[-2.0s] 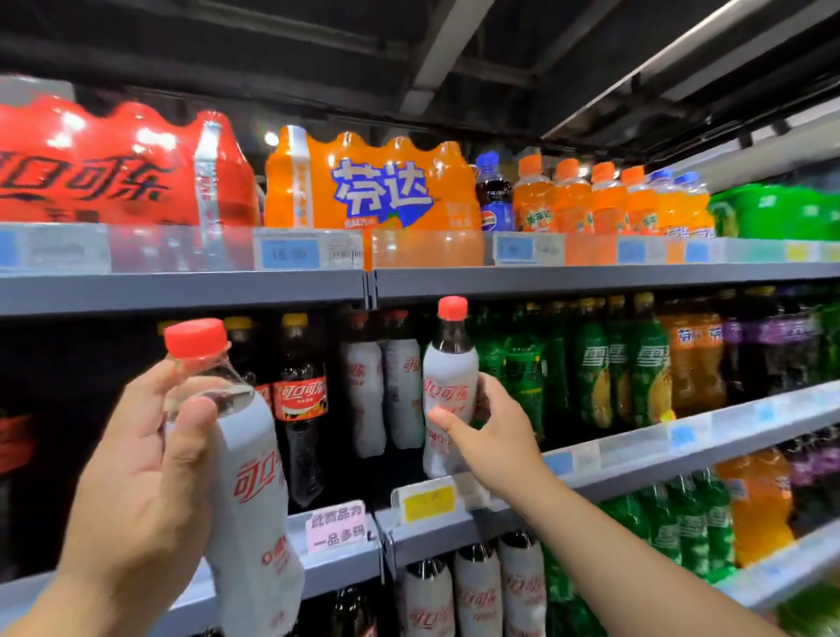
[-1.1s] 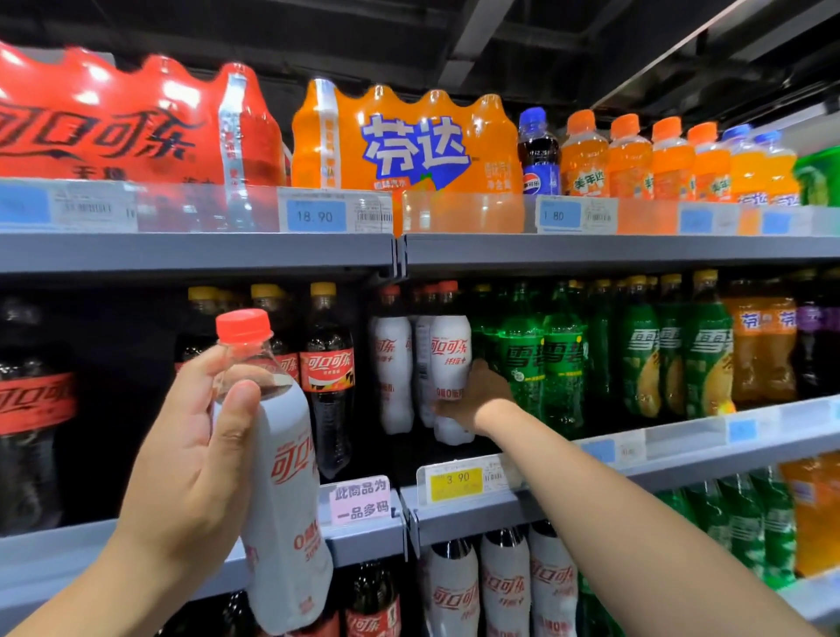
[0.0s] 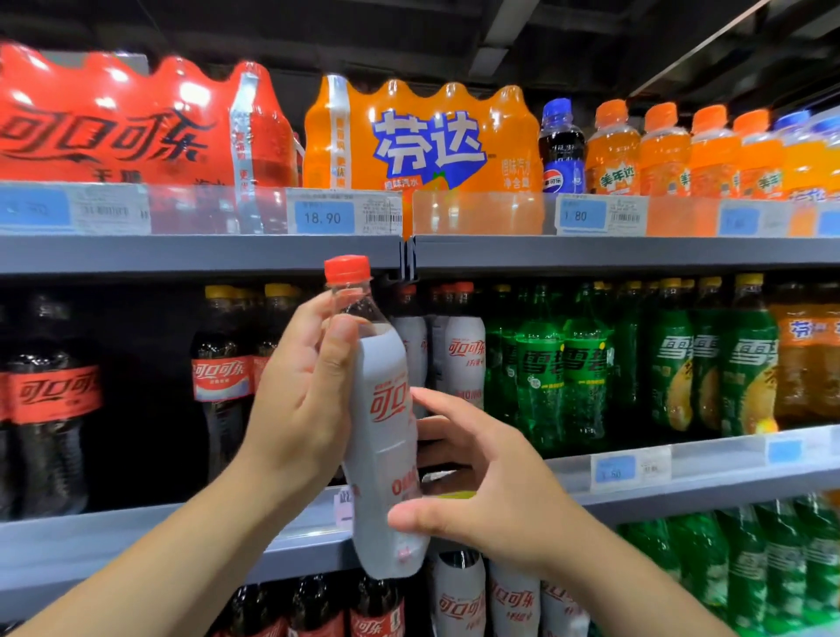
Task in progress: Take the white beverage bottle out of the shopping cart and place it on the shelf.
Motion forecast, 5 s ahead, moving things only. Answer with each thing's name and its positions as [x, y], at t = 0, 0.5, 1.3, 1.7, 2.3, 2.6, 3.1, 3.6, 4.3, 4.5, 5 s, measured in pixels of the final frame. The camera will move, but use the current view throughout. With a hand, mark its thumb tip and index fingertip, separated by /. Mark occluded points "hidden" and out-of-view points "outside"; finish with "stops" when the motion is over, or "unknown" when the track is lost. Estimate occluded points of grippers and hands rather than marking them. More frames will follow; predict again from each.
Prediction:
white Coca-Cola bottle with red cap: [378, 420] [436, 360] [436, 376] [418, 368] [417, 370] [419, 364] [419, 366] [419, 366] hidden hidden hidden
left hand: [345, 316]/[375, 307] [461, 380]/[419, 323] [448, 399]/[420, 362] [426, 390]/[398, 366] [424, 396]/[401, 394] [436, 404]/[432, 387] [437, 409]/[447, 386] [323, 536]/[325, 465] unknown
right hand: [395, 499]/[401, 387] [446, 416]/[453, 348] [458, 418]/[468, 373] [477, 418]/[476, 374] [482, 420]/[484, 375] [484, 421]/[484, 378] [485, 418]/[487, 375] [434, 504]/[440, 439] unknown

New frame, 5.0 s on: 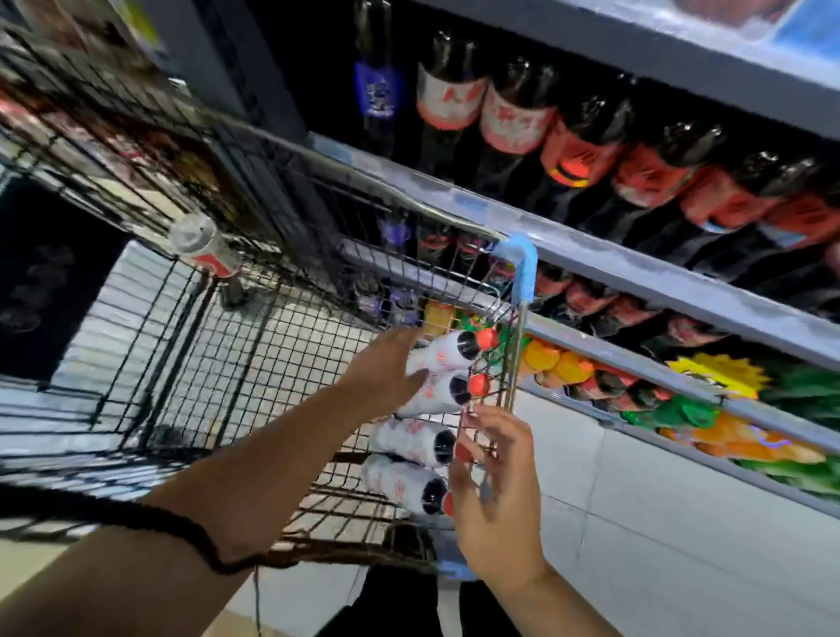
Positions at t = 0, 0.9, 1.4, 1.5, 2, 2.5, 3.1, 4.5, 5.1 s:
white Coca-Cola bottle with red cap: [446, 351] [412, 335] [435, 392] [462, 391] [515, 421] [550, 432] outside hidden hidden
white Coca-Cola bottle with red cap: [440, 391] [440, 391] [440, 391] [440, 391] [449, 390] [420, 366] [645, 143] hidden hidden
left hand: [429, 367]/[422, 327] [440, 349]/[436, 305] [439, 379]/[455, 324] [422, 328]/[438, 309] [443, 410]/[444, 389] [432, 391]/[437, 365] [775, 213]/[760, 32] unknown
right hand: [458, 448]/[472, 411] [443, 423]/[479, 370] [407, 436]/[450, 379] [421, 443]/[473, 387] [458, 471]/[508, 421] [488, 483]/[547, 427] [804, 360]/outside unknown

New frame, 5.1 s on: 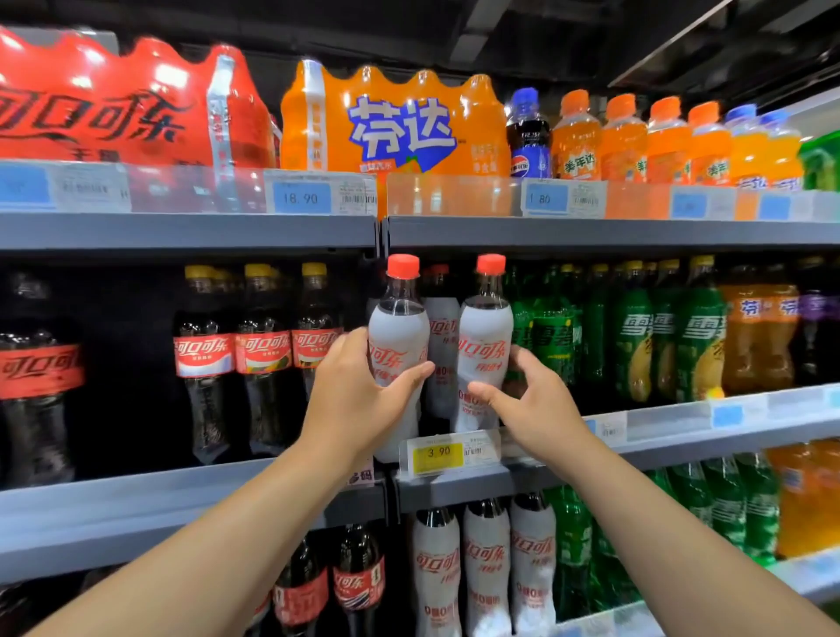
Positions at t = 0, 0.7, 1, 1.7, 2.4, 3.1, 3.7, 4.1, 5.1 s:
white Coca-Cola bottle with red cap: [483, 352] [459, 351] [460, 347] [455, 348] [449, 351] stops
left hand: [426, 363]/[390, 349] [435, 345]/[374, 326] [428, 340]/[374, 330] [420, 383]/[375, 337] [416, 387]/[390, 373] [399, 388]/[382, 351] outside unknown
right hand: [470, 379]/[487, 346] [462, 373]/[470, 346] [461, 372]/[469, 349] [449, 401]/[470, 355] [462, 397]/[479, 378] [452, 403]/[459, 365] outside/[136, 539] outside unknown

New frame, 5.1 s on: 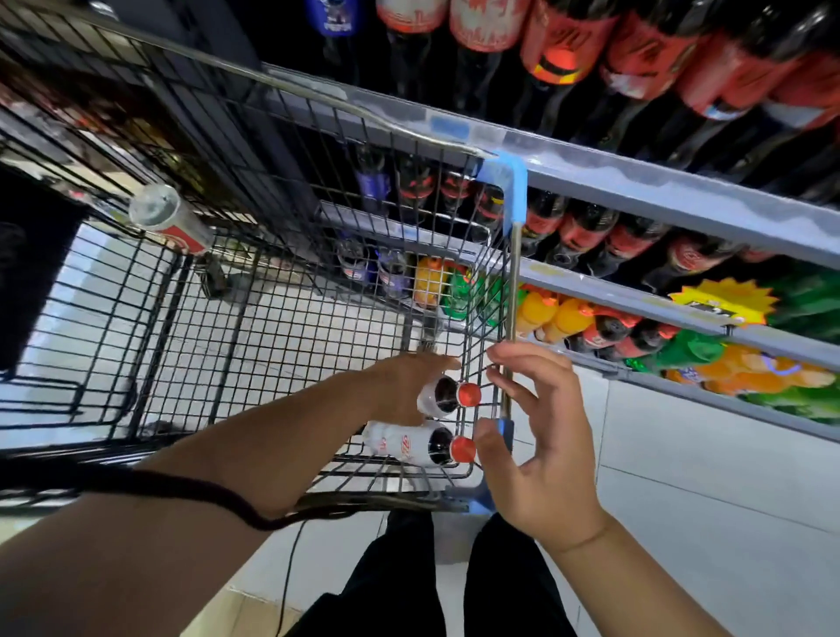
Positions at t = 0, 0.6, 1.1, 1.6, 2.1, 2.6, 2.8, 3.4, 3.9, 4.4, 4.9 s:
white Coca-Cola bottle with red cap: [433, 395] [408, 350] [424, 285] [458, 285] [467, 290] [599, 279] outside hidden hidden hidden hidden
white Coca-Cola bottle with red cap: [413, 443] [413, 443] [413, 443] [414, 438] [416, 428] [327, 233] hidden hidden hidden hidden hidden
left hand: [429, 418]/[455, 363] [421, 364]/[428, 311] [399, 299]/[412, 236] [388, 442]/[431, 403] [398, 452]/[427, 419] [370, 274]/[365, 178] [516, 49]/outside unknown
right hand: [485, 408]/[499, 356] [450, 390]/[474, 331] [399, 352]/[427, 277] [420, 344]/[452, 278] [425, 341]/[459, 280] [533, 364]/[613, 226] [776, 262]/outside unknown

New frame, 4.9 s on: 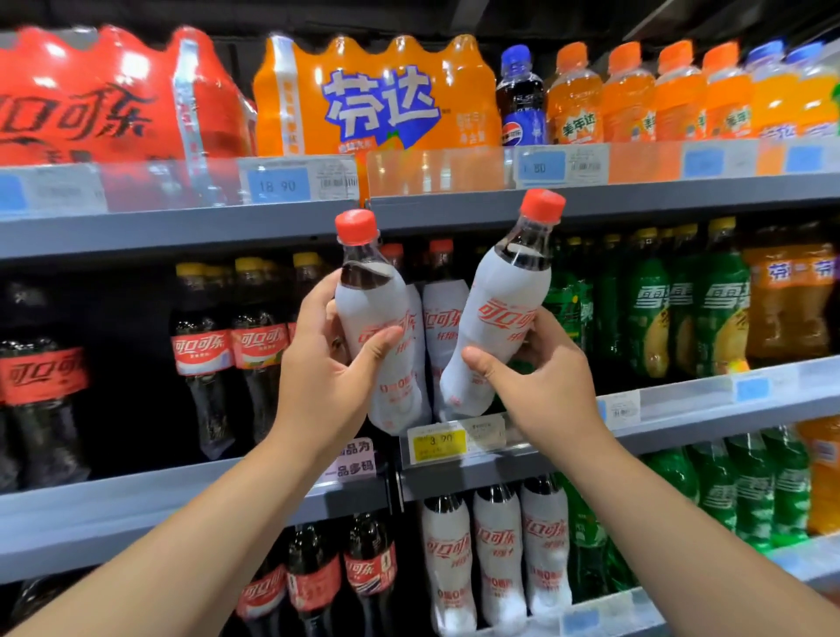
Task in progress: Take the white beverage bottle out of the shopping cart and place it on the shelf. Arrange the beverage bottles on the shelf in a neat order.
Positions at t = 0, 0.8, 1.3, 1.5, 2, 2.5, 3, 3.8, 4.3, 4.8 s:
white Coca-Cola bottle with red cap: [499, 309] [474, 332] [461, 333] stops
white Coca-Cola bottle with red cap: [379, 326] [399, 338] [398, 339] [399, 340] [401, 340] [402, 344] [401, 346] [400, 350] [401, 343] [401, 341]
left hand: [392, 324]/[355, 271] [420, 330]/[402, 306] [413, 319]/[390, 332] [409, 315]/[386, 310] [416, 329]/[385, 326] [426, 387]/[378, 340] [419, 384]/[374, 339] [422, 388]/[370, 341] [426, 392]/[371, 343] [425, 401]/[369, 331]
right hand: [468, 353]/[491, 311] [451, 371]/[470, 326] [444, 365]/[472, 353] [444, 365]/[470, 351] [442, 378]/[471, 352] [451, 386]/[488, 346] [450, 387]/[483, 347] [456, 396]/[484, 362] [470, 403]/[505, 370] [472, 404]/[498, 349]

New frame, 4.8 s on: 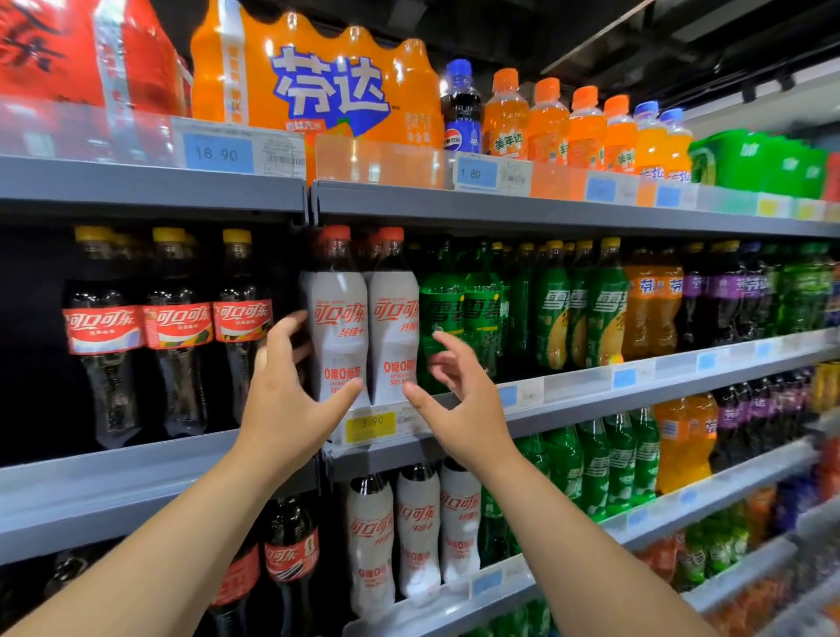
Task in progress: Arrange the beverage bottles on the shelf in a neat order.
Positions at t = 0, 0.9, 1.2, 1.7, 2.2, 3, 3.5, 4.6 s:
left hand: [361, 383]/[306, 313] [509, 356]/[495, 312] [474, 340]/[452, 295] [458, 335]/[417, 309] [465, 346]/[422, 319] [473, 342]/[447, 301] [478, 343]/[463, 312] [569, 328]/[538, 305]
right hand: [405, 386]/[431, 336] [524, 341]/[530, 303] [488, 333]/[499, 299] [481, 340]/[480, 310] [484, 348]/[487, 315] [528, 331]/[533, 304] [580, 348]/[584, 318] [604, 333]/[608, 310]

